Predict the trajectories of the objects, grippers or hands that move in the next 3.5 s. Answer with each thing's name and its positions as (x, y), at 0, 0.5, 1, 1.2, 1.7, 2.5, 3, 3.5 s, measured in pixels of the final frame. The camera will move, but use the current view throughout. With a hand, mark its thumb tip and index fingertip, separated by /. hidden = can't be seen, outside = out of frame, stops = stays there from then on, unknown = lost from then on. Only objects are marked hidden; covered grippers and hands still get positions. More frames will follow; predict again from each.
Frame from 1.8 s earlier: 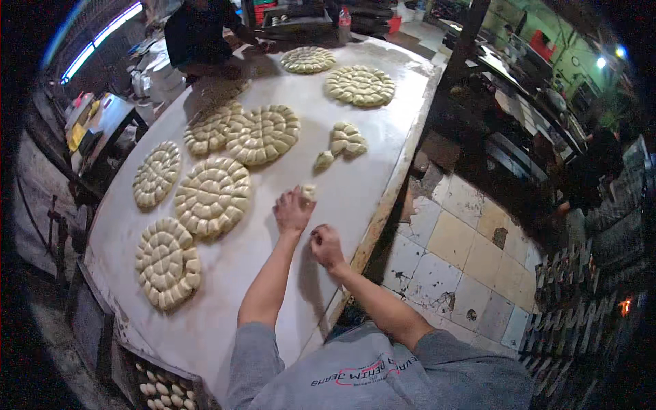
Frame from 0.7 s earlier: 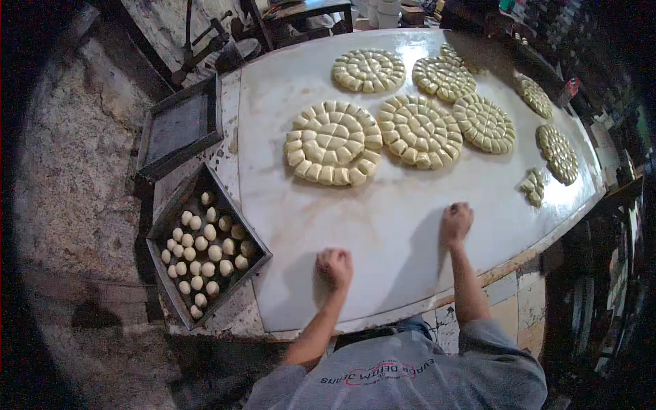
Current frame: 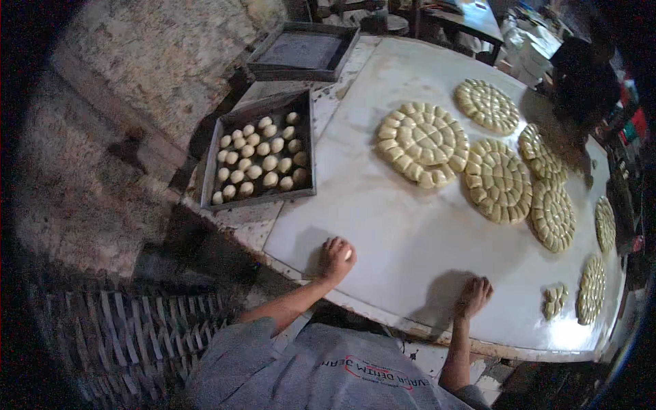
dough piece: (345, 253) (320, 262) (234, 130) stops
dough piece: (476, 291) (480, 290) (283, 140) (208, 53) (240, 119) stops
dough piece: hidden hidden hidden hidden hidden (543, 290) (436, 279) (355, 245)
dough piece: hidden hidden hidden hidden hidden (551, 300) (459, 288) (487, 302)
left hand: (346, 246)/(345, 245) (314, 253)/(318, 247) (225, 128)/(222, 125) (211, 176)/(221, 169) (295, 266)/(306, 268) (436, 233)/(433, 231) (445, 282)/(445, 277) (365, 249)/(362, 237)
right hand: (473, 282)/(478, 279) (478, 285)/(486, 283) (292, 148)/(305, 132) (211, 64)/(230, 40) (383, 200)/(394, 197) (550, 301)/(550, 307) (458, 292)/(476, 290) (489, 300)/(503, 296)

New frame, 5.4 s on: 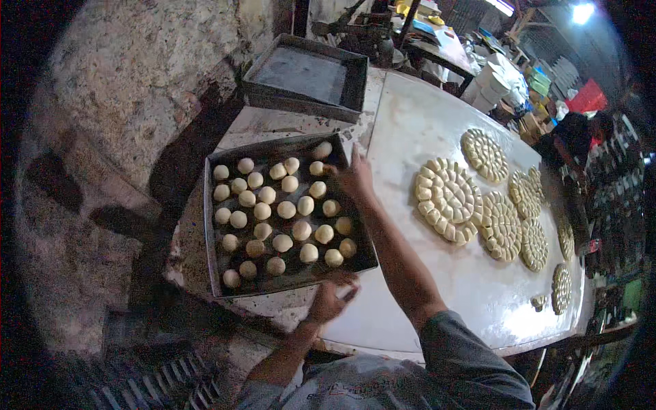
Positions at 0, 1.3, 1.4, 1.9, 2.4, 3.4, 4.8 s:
dough piece: hidden (493, 309) (464, 315) (376, 288) (396, 311) (253, 145) hidden
dough piece: hidden (533, 295) (534, 303) (481, 318) (482, 321) (458, 290) hidden
left hand: (359, 290)/(355, 278) (496, 310)/(494, 298) (468, 316)/(466, 306) (381, 296)/(378, 280) (403, 308)/(399, 308) (262, 143)/(252, 139) (452, 273)/(446, 271)
right hand: (336, 166)/(354, 144) (535, 294)/(540, 296) (536, 299)/(541, 302) (476, 318)/(485, 313) (477, 318)/(480, 313) (469, 288)/(467, 276) (534, 287)/(533, 291)

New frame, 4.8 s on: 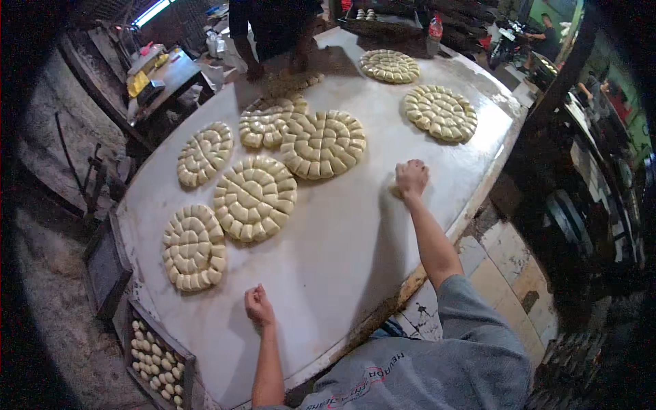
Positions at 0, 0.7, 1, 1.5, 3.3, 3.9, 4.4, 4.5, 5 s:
dough piece: (397, 189) (258, 357) (263, 324) (237, 319) hidden hidden hidden hidden hidden
dough piece: (412, 174) (363, 272) (329, 266) (352, 216) hidden hidden hidden hidden hidden
dough piece: hidden hidden hidden hidden hidden (248, 224) (285, 309) (288, 328) (218, 335)
dough piece: hidden hidden hidden hidden hidden (268, 229) (289, 232) (298, 227) (360, 245)
left hand: (262, 287)/(258, 289) (268, 354)/(253, 354) (277, 306)/(276, 307) (243, 304)/(243, 305) (235, 356)/(237, 355) (254, 215)/(236, 227) (282, 301)/(284, 296) (285, 321)/(287, 315) (231, 324)/(222, 322)
right hand: (403, 164)/(410, 166) (361, 270)/(363, 262) (326, 262)/(330, 258) (344, 215)/(348, 209) (289, 274)/(291, 273) (336, 215)/(341, 214) (283, 254)/(284, 246) (287, 248)/(291, 239) (346, 248)/(352, 239)

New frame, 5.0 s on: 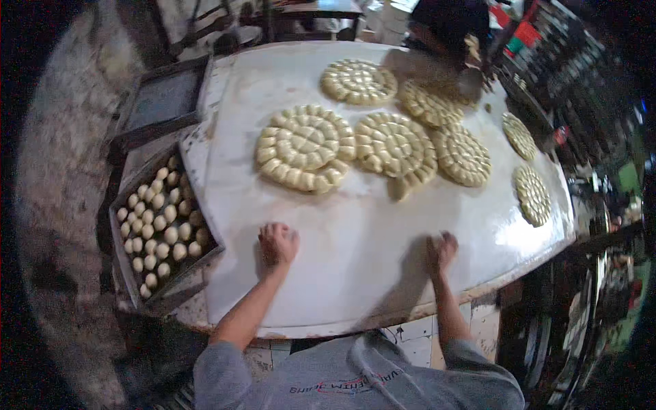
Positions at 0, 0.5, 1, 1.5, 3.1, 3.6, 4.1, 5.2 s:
dough piece: (277, 240) (303, 227) (281, 236) (288, 246) hidden hidden hidden (292, 249)
dough piece: (441, 247) (437, 214) (446, 233) (452, 243) stops
left hand: (301, 239)/(293, 231) (291, 220)/(292, 225) (281, 227)/(279, 228) (290, 228)/(289, 225) outside outside outside (296, 397)/(297, 397)
right hand: (435, 242)/(442, 238) (431, 214)/(434, 209) (442, 227)/(444, 227) (386, 281)/(395, 278) outside outside outside outside

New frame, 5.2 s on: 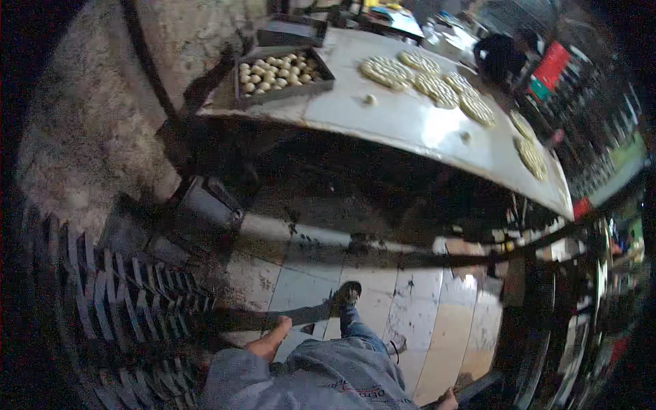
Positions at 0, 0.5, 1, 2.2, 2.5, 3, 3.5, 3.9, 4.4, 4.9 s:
dough piece: (370, 99) (370, 99) (370, 99) (371, 109) (298, 64) (295, 78) stops
dough piece: (465, 136) (465, 136) (465, 136) (463, 146) (458, 136) (315, 45) (304, 65) stops
metal tray with dark round marks: (472, 391) (441, 95) (261, 69) (285, 62) stops
dough piece: hidden hidden hidden hidden hidden hidden (393, 95) (389, 104) (390, 109) (382, 104)
dough piece: hidden hidden hidden hidden hidden hidden (403, 98) (392, 98) (401, 114) (463, 139)
dough piece: hidden hidden hidden hidden hidden hidden (409, 96) (392, 95) (399, 87) (399, 87)
dough piece: hidden hidden hidden hidden hidden hidden (414, 92) (395, 89) (402, 83) (402, 83)
left hand: (293, 318)/(293, 319) (281, 142)/(288, 144) (242, 102)/(229, 110) (373, 112)/(372, 112) (306, 68)/(301, 62) (315, 103)/(327, 108) (381, 121)/(377, 117) (382, 101)/(375, 105) (385, 114)/(386, 120) (379, 112)/(375, 110)
right hand: (462, 382)/(465, 374) (468, 169)/(463, 163) (323, 71)/(317, 73) (458, 146)/(463, 144) (457, 134)/(457, 132) (314, 52)/(319, 42) (438, 148)/(438, 148) (421, 142)/(424, 139) (400, 123)/(400, 125) (457, 141)/(462, 140)

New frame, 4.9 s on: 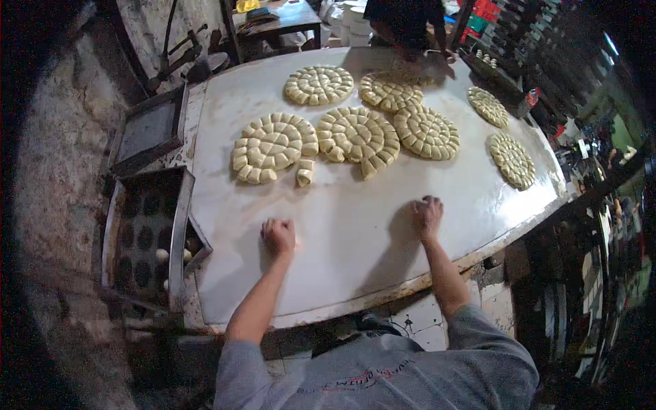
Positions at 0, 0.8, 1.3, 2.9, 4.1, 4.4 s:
dough piece: (290, 239) (306, 262) (274, 265) hidden hidden hidden
dough piece: (422, 209) (426, 221) (435, 219) hidden hidden hidden
dough piece: (303, 178) (303, 178) (303, 178) (377, 231) (299, 285) (258, 248)
dough piece: (305, 165) (305, 165) (305, 165) (394, 231) (439, 241) (439, 197)
left hand: (295, 226)/(289, 227) (304, 258)/(303, 260) (285, 263)/(279, 257) (370, 227)/(373, 218) (298, 278)/(295, 279) (260, 239)/(261, 242)
right hand: (415, 208)/(422, 203) (422, 218)/(424, 215) (428, 215)/(433, 213) (389, 225)/(390, 220) (433, 235)/(435, 229) (433, 195)/(435, 192)

